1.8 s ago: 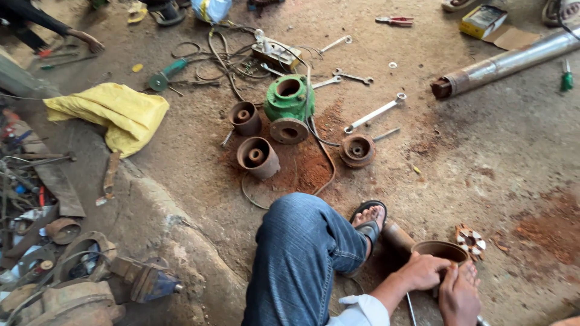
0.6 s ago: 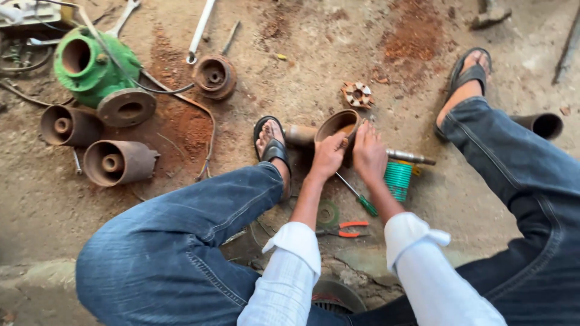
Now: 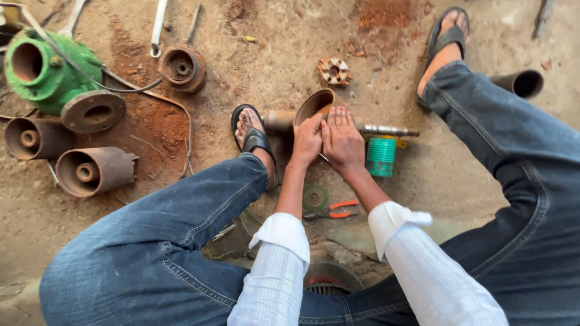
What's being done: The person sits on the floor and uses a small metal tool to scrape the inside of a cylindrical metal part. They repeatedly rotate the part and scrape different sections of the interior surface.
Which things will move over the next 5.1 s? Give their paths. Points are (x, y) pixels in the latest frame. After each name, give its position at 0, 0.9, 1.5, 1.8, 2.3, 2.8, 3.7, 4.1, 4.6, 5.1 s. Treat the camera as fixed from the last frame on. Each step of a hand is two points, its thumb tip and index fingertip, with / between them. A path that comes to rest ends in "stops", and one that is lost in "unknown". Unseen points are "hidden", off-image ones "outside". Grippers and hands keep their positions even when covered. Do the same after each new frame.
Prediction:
left hand: (323, 126)/(322, 125) (320, 129)/(321, 123) (321, 128)/(321, 127) (324, 125)/(322, 126) (316, 112)/(321, 129) (317, 112)/(321, 130) (316, 119)/(321, 134) (314, 121)/(317, 137) (325, 128)/(323, 132) (327, 127)/(322, 123)
right hand: (329, 123)/(335, 110) (332, 121)/(337, 107) (338, 114)/(343, 103) (330, 129)/(335, 112) (331, 118)/(339, 105) (328, 124)/(338, 108) (322, 132)/(330, 115) (329, 128)/(335, 113) (337, 114)/(338, 103) (341, 111)/(340, 114)

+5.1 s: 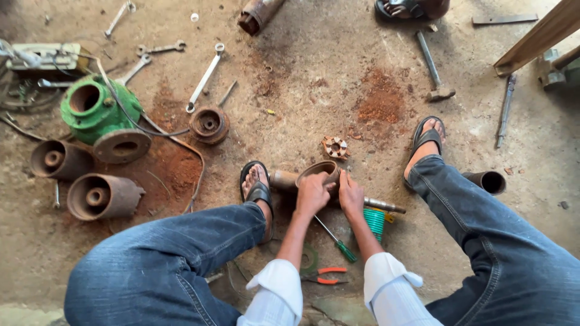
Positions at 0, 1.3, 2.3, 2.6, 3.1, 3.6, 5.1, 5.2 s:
small metal scraper: hidden hidden (341, 201) (334, 181) hidden hidden hidden (323, 195)
left hand: (331, 184)/(326, 180) (312, 177)/(299, 177) (327, 181)/(313, 168) (321, 179)/(309, 168) (326, 172)/(307, 166) stops
right hand: (344, 172)/(342, 175) (345, 184)/(348, 185) (339, 198)/(338, 194) (342, 192)/(338, 178) (324, 205)/(321, 195) (324, 208)/(320, 194) (325, 208)/(324, 201) (324, 206)/(319, 198)

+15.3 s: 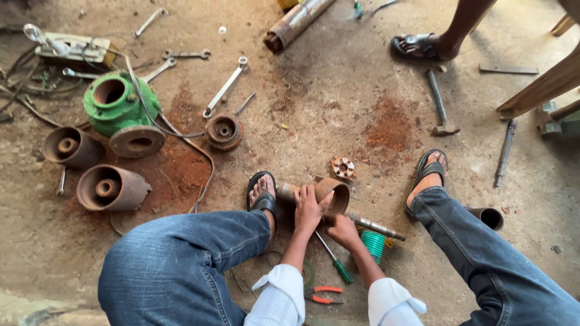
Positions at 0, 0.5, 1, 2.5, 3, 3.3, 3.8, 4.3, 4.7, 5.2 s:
right hand: (331, 231)/(329, 221) (332, 233)/(324, 218) (323, 233)/(321, 221) (337, 233)/(333, 214) (329, 235)/(326, 216) (324, 235)/(319, 212) (332, 230)/(328, 210) (338, 226)/(331, 208) (344, 214)/(343, 198) (345, 217)/(340, 201)

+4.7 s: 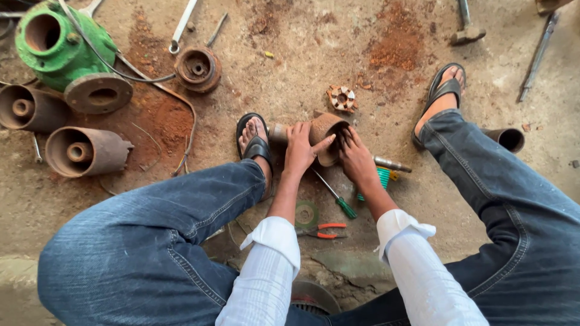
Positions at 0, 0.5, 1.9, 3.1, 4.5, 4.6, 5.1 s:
small metal scraper: hidden hidden hidden (317, 155) (330, 153) (336, 151) (330, 130)
left hand: (334, 138)/(309, 124) (334, 139)/(310, 124) (330, 137)/(310, 123) (320, 138)/(306, 129) (322, 139)/(305, 130) (325, 141)/(305, 130) (325, 146)/(304, 128)
right hand: (344, 152)/(343, 134) (346, 156)/(340, 138) (323, 168)/(321, 149) (327, 164)/(318, 153) (336, 160)/(334, 161) (342, 157)/(338, 154) (334, 146)/(334, 142)

